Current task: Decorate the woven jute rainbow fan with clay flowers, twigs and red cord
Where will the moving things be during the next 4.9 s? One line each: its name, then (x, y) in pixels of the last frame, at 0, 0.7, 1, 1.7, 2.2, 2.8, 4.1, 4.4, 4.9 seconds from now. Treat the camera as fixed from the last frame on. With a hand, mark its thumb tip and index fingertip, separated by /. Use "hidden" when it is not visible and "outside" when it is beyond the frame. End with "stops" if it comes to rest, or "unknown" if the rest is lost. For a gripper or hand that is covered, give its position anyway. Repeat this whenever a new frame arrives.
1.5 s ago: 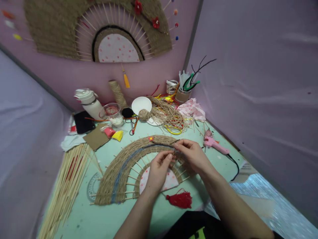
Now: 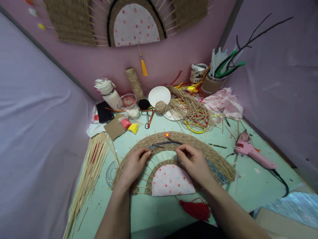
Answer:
short brown twig: (157, 145) (155, 141) (155, 142) (155, 144) (165, 144) (168, 152) (166, 153) (167, 151) (158, 138)
left hand: (150, 152)/(152, 155) (149, 143)/(152, 144) (147, 145)/(151, 146) (150, 147)/(152, 145) (157, 151)/(159, 151) (155, 148)/(156, 149) (161, 157)/(161, 158) (159, 155)/(161, 157) (151, 139)/(153, 141)
right hand: (178, 149)/(177, 154) (178, 151)/(178, 158) (178, 152)/(177, 158) (177, 152)/(177, 159) (179, 148)/(176, 147) (163, 158)/(167, 161) (171, 156)/(167, 157) stops

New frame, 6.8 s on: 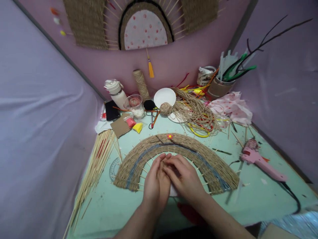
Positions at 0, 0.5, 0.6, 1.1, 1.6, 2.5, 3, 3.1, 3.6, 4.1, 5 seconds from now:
pink hot glue gun: (259, 161) (259, 161) (259, 161) (259, 161) (254, 157) (255, 155) (249, 157) (247, 158) (238, 160) (220, 160) (217, 159)
short brown twig: (160, 139) (160, 139) (160, 139) (160, 139) (160, 139) (159, 139) (158, 139) (158, 138) (180, 144) (182, 144) (180, 144)
left hand: (161, 157)/(164, 155) (175, 176)/(176, 168) (179, 179)/(181, 176) (208, 200)/(204, 196) (224, 198)/(226, 200) (171, 147)/(174, 147) (151, 142)/(154, 144) (151, 141)/(153, 143) (180, 154)/(178, 154) (181, 155)/(178, 155) (178, 153)/(177, 152)
right hand: (167, 167)/(164, 165) (218, 179)/(215, 181) unknown

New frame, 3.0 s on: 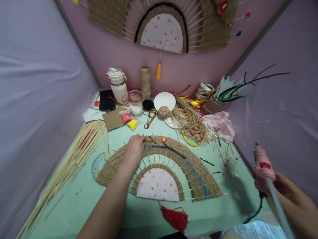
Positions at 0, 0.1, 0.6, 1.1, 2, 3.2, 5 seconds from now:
pink hot glue gun: (230, 169) (229, 169) (225, 170) (210, 168) (208, 167) (231, 169) hidden
short brown twig: (152, 140) (152, 139) (175, 148) (177, 148) (175, 148) (153, 140) (154, 139)
left hand: (145, 141)/(147, 144) (145, 140)/(147, 143) (176, 158)/(172, 157) (175, 159)/(172, 158) (174, 157)/(171, 156) (147, 141)/(148, 144) (147, 139)/(153, 135)

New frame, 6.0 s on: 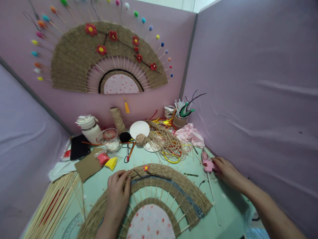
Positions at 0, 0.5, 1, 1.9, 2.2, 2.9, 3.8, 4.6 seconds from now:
short brown twig: (136, 173) (136, 173) (135, 173) (136, 175) (136, 175) (138, 177) hidden (134, 211)
red fuzzy cord: hidden hidden hidden hidden (158, 114) (175, 103) (158, 189) outside
left hand: (129, 177)/(132, 171) (129, 177)/(131, 172) (129, 178)/(132, 173) (126, 180)/(130, 174) (129, 180)/(132, 175) (132, 180)/(136, 176) (133, 186)/(139, 176) outside
right hand: (217, 170)/(209, 160) (186, 133)/(183, 132) (162, 121)/(164, 119) (156, 121)/(157, 118) (159, 114)/(162, 111) (170, 99)/(168, 99) (151, 175)/(149, 176) outside

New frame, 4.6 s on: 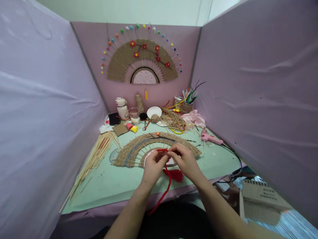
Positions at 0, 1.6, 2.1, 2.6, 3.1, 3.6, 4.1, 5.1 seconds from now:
red fuzzy cord: (169, 178) (152, 181) (156, 153) (148, 138) (154, 136) (160, 131) (153, 139) (148, 156)
left hand: (169, 154)/(168, 151) (148, 150)/(147, 153) (140, 127)/(140, 130) (132, 126)/(131, 128) (131, 127)/(130, 126) (132, 125)/(131, 124) (140, 126)/(138, 124) (156, 135)/(156, 136)

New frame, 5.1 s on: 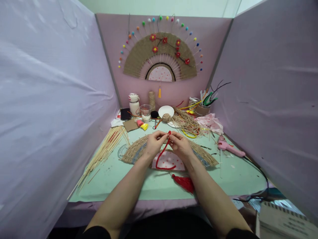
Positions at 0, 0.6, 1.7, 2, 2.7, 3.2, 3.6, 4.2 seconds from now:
red fuzzy cord: (159, 157) (157, 157) (147, 163) (146, 164) (145, 166) (144, 175) (154, 176) (149, 168)
left hand: (169, 135)/(169, 136) (170, 136)/(169, 136) (170, 140)/(168, 142) (170, 143)/(167, 143) (170, 143)/(167, 144) (167, 147)/(165, 148) (166, 146)/(165, 148) (171, 142)/(170, 145)
right hand: (169, 135)/(168, 135) (168, 136)/(166, 135) (169, 138)/(166, 133) (170, 139)/(166, 137) (169, 140)/(167, 142) (169, 144)/(169, 147) (169, 138)/(167, 141) (169, 141)/(169, 141)

